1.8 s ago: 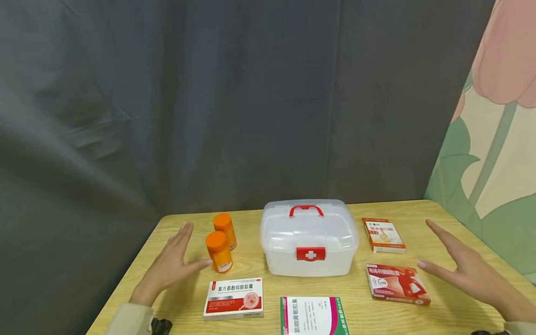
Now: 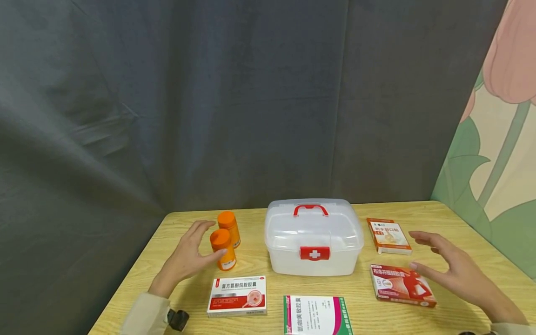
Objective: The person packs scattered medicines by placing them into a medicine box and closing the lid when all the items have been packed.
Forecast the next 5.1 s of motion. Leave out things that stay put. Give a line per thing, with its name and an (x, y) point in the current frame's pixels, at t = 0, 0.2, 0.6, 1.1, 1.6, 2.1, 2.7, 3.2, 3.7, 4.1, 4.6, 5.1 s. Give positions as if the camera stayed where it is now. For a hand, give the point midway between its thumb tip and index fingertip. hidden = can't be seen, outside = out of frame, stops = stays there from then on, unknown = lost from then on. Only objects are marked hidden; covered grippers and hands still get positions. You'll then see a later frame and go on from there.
left hand: (227, 237) (229, 237) (234, 238) (238, 241) (245, 241) (252, 242) (257, 246) (261, 247) (262, 245) (264, 245) (267, 242) (271, 241)
right hand: (416, 249) (415, 249) (413, 252) (410, 253) (406, 254) (402, 257) (399, 258) (392, 257) (385, 253) (380, 249) (375, 247) (372, 245)

